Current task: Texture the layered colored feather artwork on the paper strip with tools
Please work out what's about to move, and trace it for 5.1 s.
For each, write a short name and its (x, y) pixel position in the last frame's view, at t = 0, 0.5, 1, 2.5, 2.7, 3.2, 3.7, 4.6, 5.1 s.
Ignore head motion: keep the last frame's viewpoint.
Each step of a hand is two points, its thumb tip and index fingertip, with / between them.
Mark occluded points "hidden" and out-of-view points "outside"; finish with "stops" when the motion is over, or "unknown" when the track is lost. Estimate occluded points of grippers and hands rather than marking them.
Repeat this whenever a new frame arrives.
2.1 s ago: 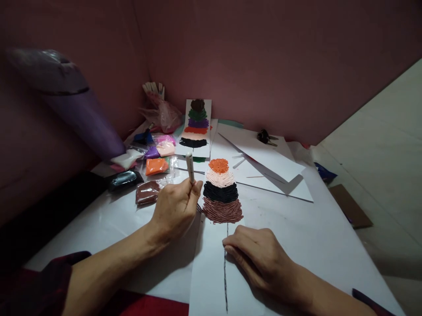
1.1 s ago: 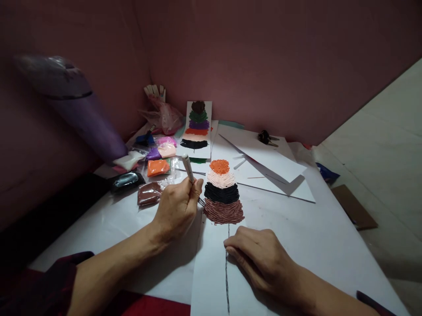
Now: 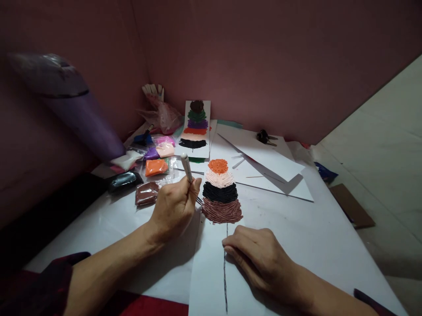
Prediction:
metal fork with ribbed handle: (191, 178) (195, 181) (194, 180) (198, 186) (198, 186) (199, 186) (196, 183) (201, 190) (204, 193)
left hand: (199, 181)/(196, 196) (202, 184)/(196, 201) (201, 182)/(196, 198) (207, 188)/(207, 201) (209, 188)/(207, 202) (208, 187)/(205, 201) (204, 184)/(202, 197) (211, 194)/(212, 209) (215, 198)/(217, 209)
right hand: (231, 247)/(225, 254) (232, 248)/(225, 254) (232, 248)/(226, 254) (235, 254)/(236, 269) (235, 254)/(233, 267) (233, 252)/(232, 264) (233, 253)/(232, 264) (230, 261)/(236, 270) (229, 260)/(236, 270)

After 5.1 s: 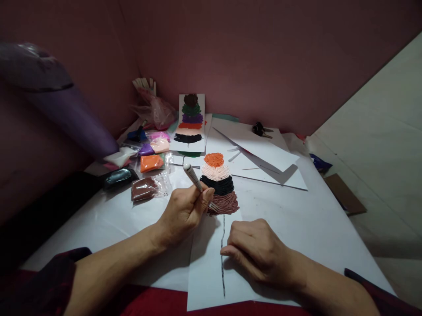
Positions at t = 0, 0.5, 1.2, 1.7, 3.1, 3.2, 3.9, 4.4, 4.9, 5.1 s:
metal fork with ribbed handle: (199, 186) (202, 189) (202, 187) (193, 183) (200, 187) (198, 185) (198, 185) (199, 187) (198, 187) (189, 186)
left hand: (210, 190)/(213, 201) (214, 195)/(212, 209) (213, 194)/(209, 211) (206, 188)/(206, 204) (208, 191)/(202, 209) (207, 189)/(200, 208) (209, 191)/(205, 209) (211, 192)/(208, 209) (210, 192)/(210, 205) (206, 190)/(209, 201)
right hand: (225, 249)/(233, 258) (225, 247)/(232, 256) (224, 248)/(233, 257) (225, 248)/(232, 256) (225, 248)/(233, 257) (225, 248)/(233, 257) (225, 248)/(233, 257) (225, 247)/(232, 256) (225, 248)/(234, 257) (235, 229)/(238, 244)

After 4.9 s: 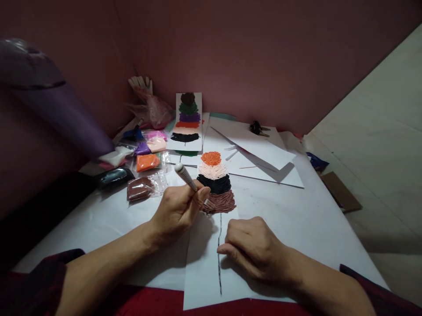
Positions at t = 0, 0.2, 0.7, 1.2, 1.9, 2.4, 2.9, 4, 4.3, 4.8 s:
metal fork with ribbed handle: (193, 185) (184, 184) (182, 193) (283, 243) (261, 197) (265, 198) (262, 197) (263, 192) (272, 194) (257, 196)
left hand: (205, 190)/(206, 204) (201, 188)/(204, 199) (204, 199)/(210, 205) (246, 282)/(244, 250) (245, 265)/(245, 235) (251, 275)/(240, 254) (248, 269)/(239, 255) (246, 267)/(240, 255) stops
right hand: (221, 246)/(230, 255) (231, 227)/(234, 242) (239, 206)/(228, 192) (257, 229)/(247, 231) (237, 200)/(236, 205) (240, 200)/(242, 204) (237, 198)/(238, 204) (241, 195)/(241, 199) (243, 194)/(244, 197) (231, 199)/(231, 204)

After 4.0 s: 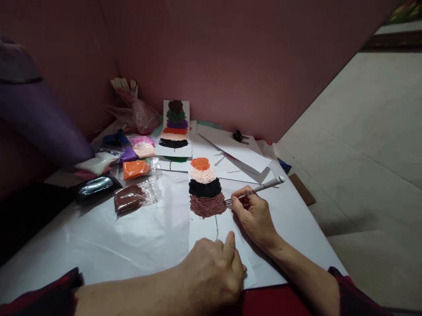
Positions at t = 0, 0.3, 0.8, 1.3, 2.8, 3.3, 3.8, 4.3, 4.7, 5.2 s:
right hand: (233, 196)/(233, 201) (235, 195)/(236, 199) (225, 201)/(226, 206) (227, 198)/(228, 204) (231, 193)/(230, 197) (232, 192)/(229, 196) (232, 192)/(229, 195) (234, 189)/(231, 188) (238, 187)/(235, 186) (236, 188)/(235, 191)

